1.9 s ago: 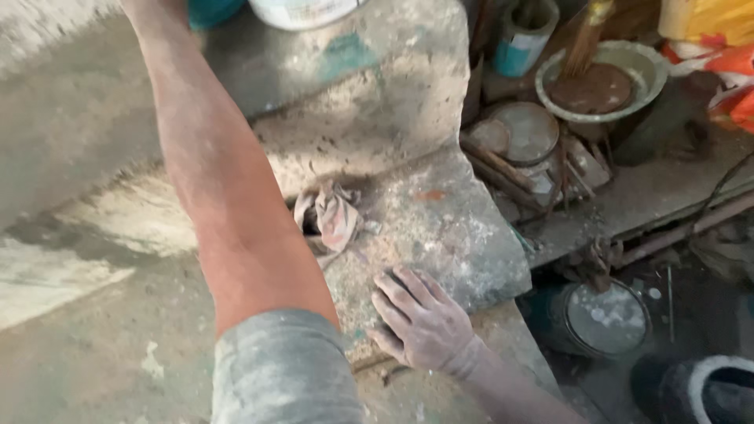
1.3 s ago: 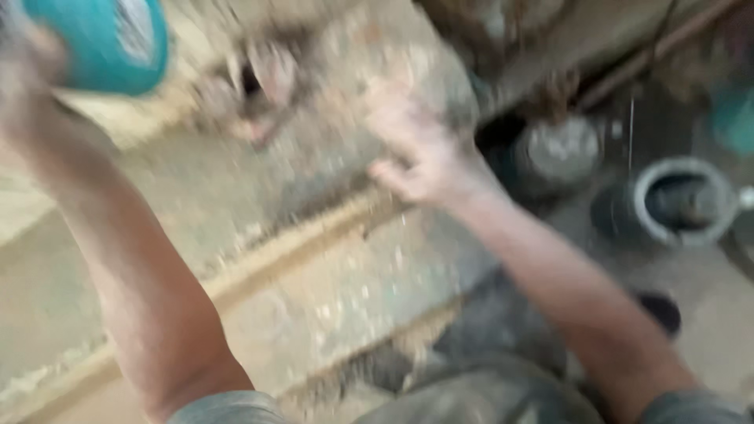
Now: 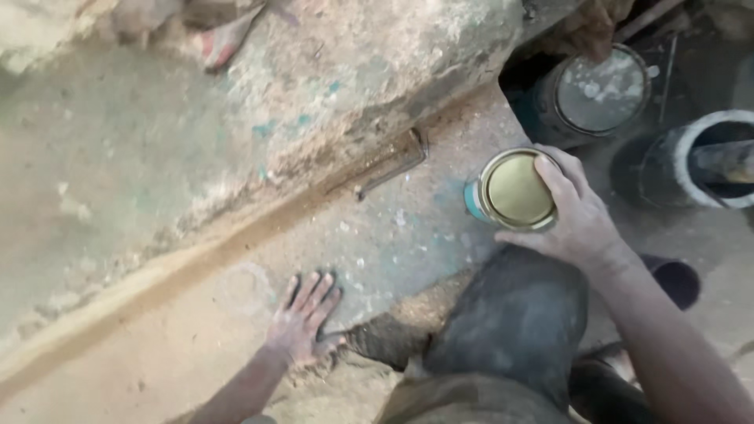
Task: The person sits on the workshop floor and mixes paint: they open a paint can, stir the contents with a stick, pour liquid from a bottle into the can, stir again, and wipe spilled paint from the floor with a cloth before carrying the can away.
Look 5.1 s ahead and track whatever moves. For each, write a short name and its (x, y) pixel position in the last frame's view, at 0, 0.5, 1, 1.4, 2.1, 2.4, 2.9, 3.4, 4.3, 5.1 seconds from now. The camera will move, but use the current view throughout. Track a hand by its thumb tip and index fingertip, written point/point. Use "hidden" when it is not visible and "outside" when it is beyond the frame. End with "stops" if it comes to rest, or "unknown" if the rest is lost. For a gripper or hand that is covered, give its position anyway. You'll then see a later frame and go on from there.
small teal paint can: (507, 192) (510, 188) (510, 188) (510, 188) (510, 188) (510, 188) (595, 297) (565, 310) (568, 307) (577, 310)
round metal can lid: (518, 188) (524, 184) (524, 184) (524, 184) (524, 184) (524, 184) (590, 282) (562, 308) hidden (571, 306)
short metal prying tool: (359, 174) (361, 177) (362, 179) (363, 181) (533, 382) (576, 378) (610, 374) (599, 364) (581, 331) (584, 330)
left hand: (341, 340)/(337, 290) (329, 335)/(324, 291) (342, 330)/(343, 285) (353, 207)/(355, 191) (492, 346)/(506, 339) (544, 263)/(578, 176) (571, 308)/(634, 274) (548, 298)/(600, 321) (550, 298)/(599, 290) (554, 304)/(602, 294)
right hand: (499, 238)/(538, 160) (611, 242)/(666, 171) (599, 339)/(583, 343) (494, 337)/(501, 318) (513, 365)/(558, 342) (552, 385)/(573, 371) (590, 373)/(594, 364) (579, 360)/(586, 355) (552, 340)/(575, 330) (558, 336)/(584, 326)

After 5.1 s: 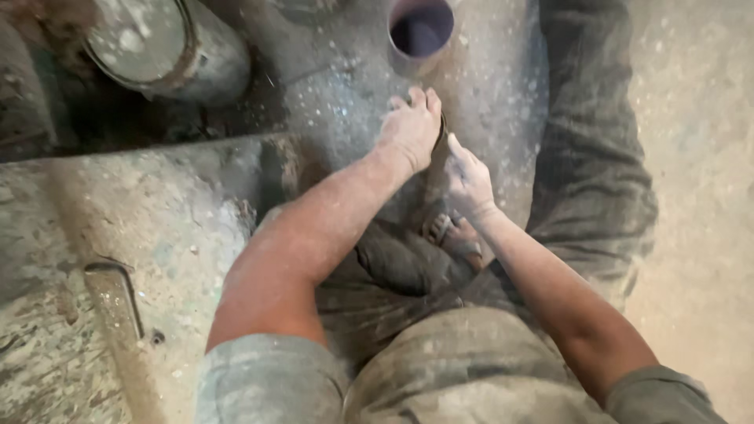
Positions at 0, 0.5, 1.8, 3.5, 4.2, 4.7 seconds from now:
small teal paint can: (436, 127) (437, 134) (413, 132) stops
round metal can lid: (438, 126) (438, 133) (181, 240) stops
short metal prying tool: (448, 138) (456, 148) (449, 160) (445, 178) stops
left hand: (420, 148)/(428, 93) (422, 154)/(430, 104) (165, 254)/(87, 247) (210, 77)/(207, 80) (245, 122)/(246, 124) (258, 245)/(243, 219)
right hand: (449, 165)/(447, 134) (452, 143)/(449, 121) (452, 156)/(457, 137) (515, 111)/(517, 91) unknown

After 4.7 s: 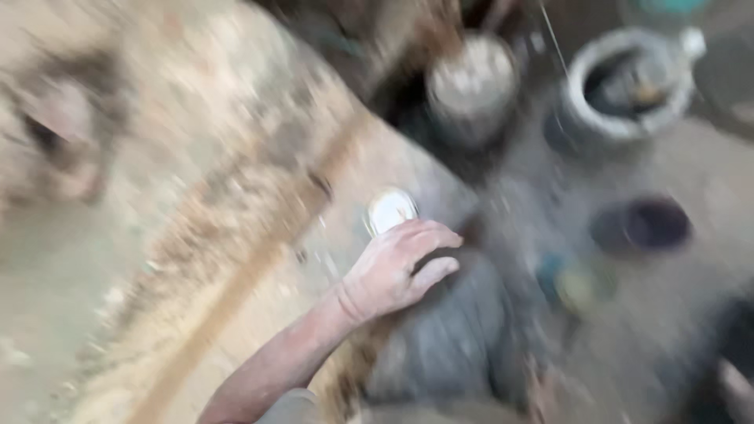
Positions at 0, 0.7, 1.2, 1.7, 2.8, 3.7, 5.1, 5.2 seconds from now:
thin dark stirring stick: hidden hidden hidden hidden (604, 102) (623, 312) (611, 303) (622, 298)
crumpled pinkish rag: (53, 132) (53, 132) (49, 140) (80, 127) hidden hidden hidden hidden
left hand: (455, 273)/(458, 248) (360, 255)/(354, 231) (53, 92)/(33, 80) (118, 104)/(96, 78) (505, 317)/(512, 283) (498, 304)/(498, 278) (560, 313)/(599, 249) (550, 315)/(584, 251)

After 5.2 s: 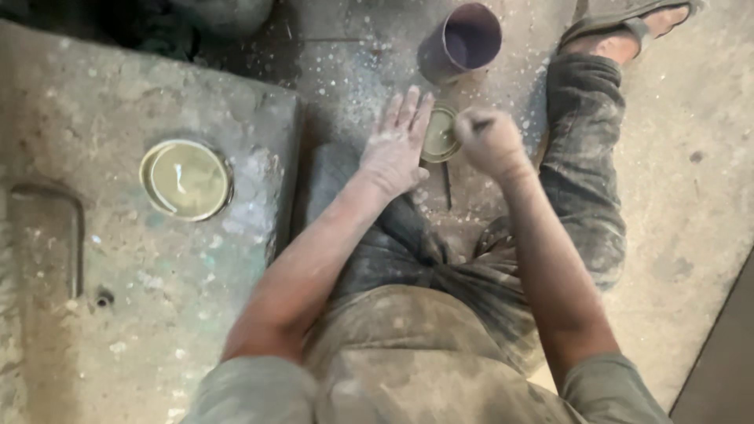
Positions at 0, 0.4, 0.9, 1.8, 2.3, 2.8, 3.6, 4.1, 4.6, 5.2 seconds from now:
small teal paint can: (437, 134) (437, 134) (437, 134) (437, 134) (437, 134) (437, 134) (428, 131) (420, 134) (422, 134) (428, 132)
thin dark stirring stick: (474, 127) (473, 127) (477, 128) (488, 128) (456, 129) (458, 128) (462, 127) (449, 125) (449, 126) (456, 131)
left hand: (425, 178)/(426, 99) (387, 159)/(383, 116) (398, 157)/(390, 113) (396, 161)/(387, 120) (381, 174)/(376, 122) (390, 169)/(389, 161) (401, 164)/(407, 129) (412, 141)/(413, 118) (407, 136)/(401, 115) (410, 136)/(405, 115)
right hand: (462, 123)/(459, 128) (455, 124)/(453, 124) (464, 121)/(461, 123) (467, 126)/(464, 125) (441, 120)/(444, 123) (447, 135)/(447, 131) (451, 115)/(448, 114) (433, 104)/(421, 87) (441, 108)/(438, 101) (454, 129)/(449, 124)

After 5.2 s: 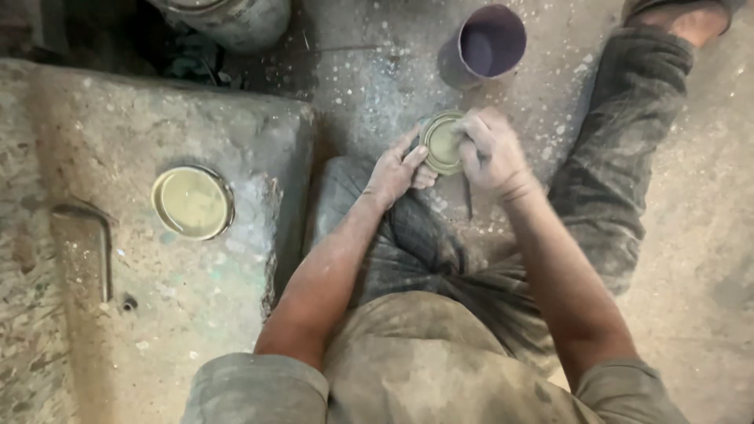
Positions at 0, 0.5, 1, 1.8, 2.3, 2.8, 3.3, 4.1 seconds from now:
thin dark stirring stick: (471, 144) (484, 151) (482, 146) (471, 145) (475, 137) (480, 130) (503, 126) (510, 141)
right hand: (469, 142)/(464, 136) (461, 145)/(461, 146) (466, 141)/(463, 144) (455, 145)/(464, 145) (459, 137)/(471, 143) (461, 133)/(467, 132) (475, 122)/(482, 132) (496, 131)/(484, 137)

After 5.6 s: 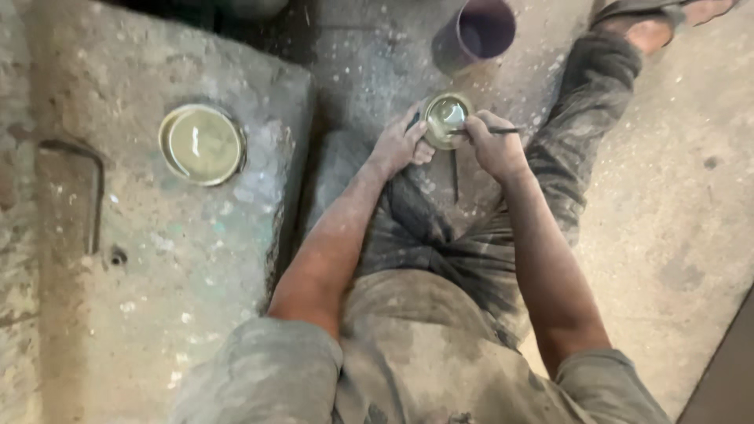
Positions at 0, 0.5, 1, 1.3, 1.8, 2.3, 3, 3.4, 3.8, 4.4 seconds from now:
thin dark stirring stick: (484, 131) (496, 117) (484, 132) (501, 120) (483, 132) (498, 121) (486, 130) (493, 126) (495, 125) (500, 111)
right hand: (478, 122)/(468, 118) (483, 125)/(470, 118) (478, 122)/(468, 121) (479, 116)/(467, 116) (473, 117)/(462, 115) (490, 105)/(472, 113) (474, 116)/(463, 122) (476, 120)/(468, 121) (468, 119)/(468, 121) (488, 102)/(487, 115)

